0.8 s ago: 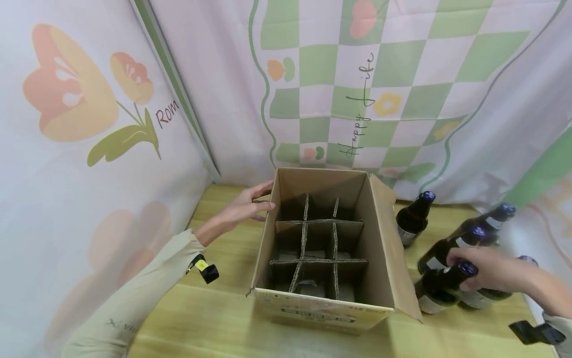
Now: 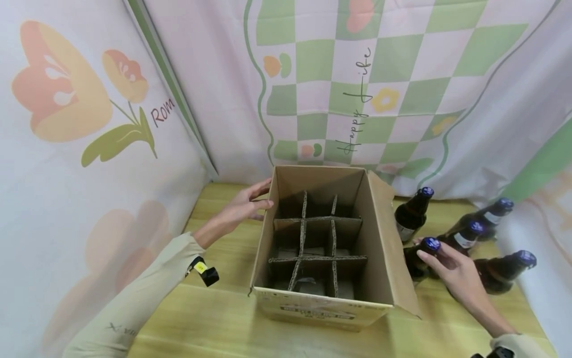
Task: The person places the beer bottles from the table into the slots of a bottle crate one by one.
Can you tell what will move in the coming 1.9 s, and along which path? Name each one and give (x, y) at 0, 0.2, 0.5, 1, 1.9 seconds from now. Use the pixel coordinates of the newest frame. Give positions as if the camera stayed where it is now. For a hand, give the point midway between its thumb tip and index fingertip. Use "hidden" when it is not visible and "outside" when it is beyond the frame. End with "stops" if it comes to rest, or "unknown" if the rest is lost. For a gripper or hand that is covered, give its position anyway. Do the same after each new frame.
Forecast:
dark beer bottle with blue cap: (418, 260) (417, 257) (419, 253) (430, 245) hidden
right hand: (433, 249) (432, 246) (432, 239) (461, 217) unknown

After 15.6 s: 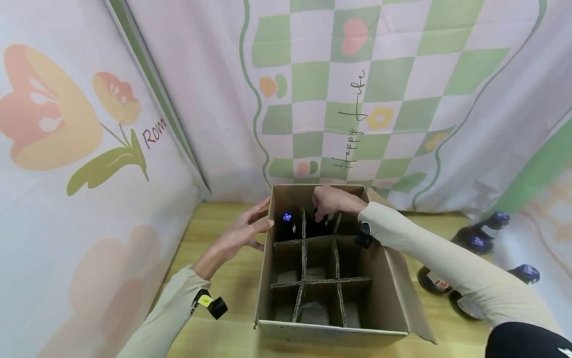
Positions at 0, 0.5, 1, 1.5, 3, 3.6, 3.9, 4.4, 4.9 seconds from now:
dark beer bottle with red-lettered label: (439, 275) (439, 275) (439, 275) (439, 275) (439, 275) (439, 275) (443, 265) (426, 245) (423, 241)
right hand: (331, 213) (331, 214) (330, 216) (330, 198) (411, 183) (461, 227) (465, 224) (451, 210) (438, 210)

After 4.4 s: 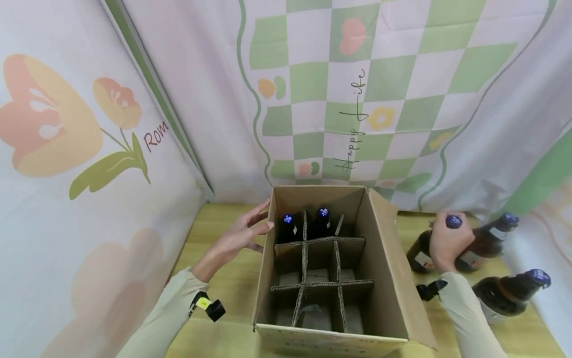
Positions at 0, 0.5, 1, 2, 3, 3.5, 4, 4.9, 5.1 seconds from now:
dark beer bottle with red-lettered label: (429, 249) (426, 245) (423, 245) (422, 234) (428, 239) (434, 232) (439, 218) (414, 196) (410, 192)
right hand: (457, 211) (444, 211) (442, 222) (444, 211) (452, 209) (479, 199) (471, 179) (452, 152) (448, 146)

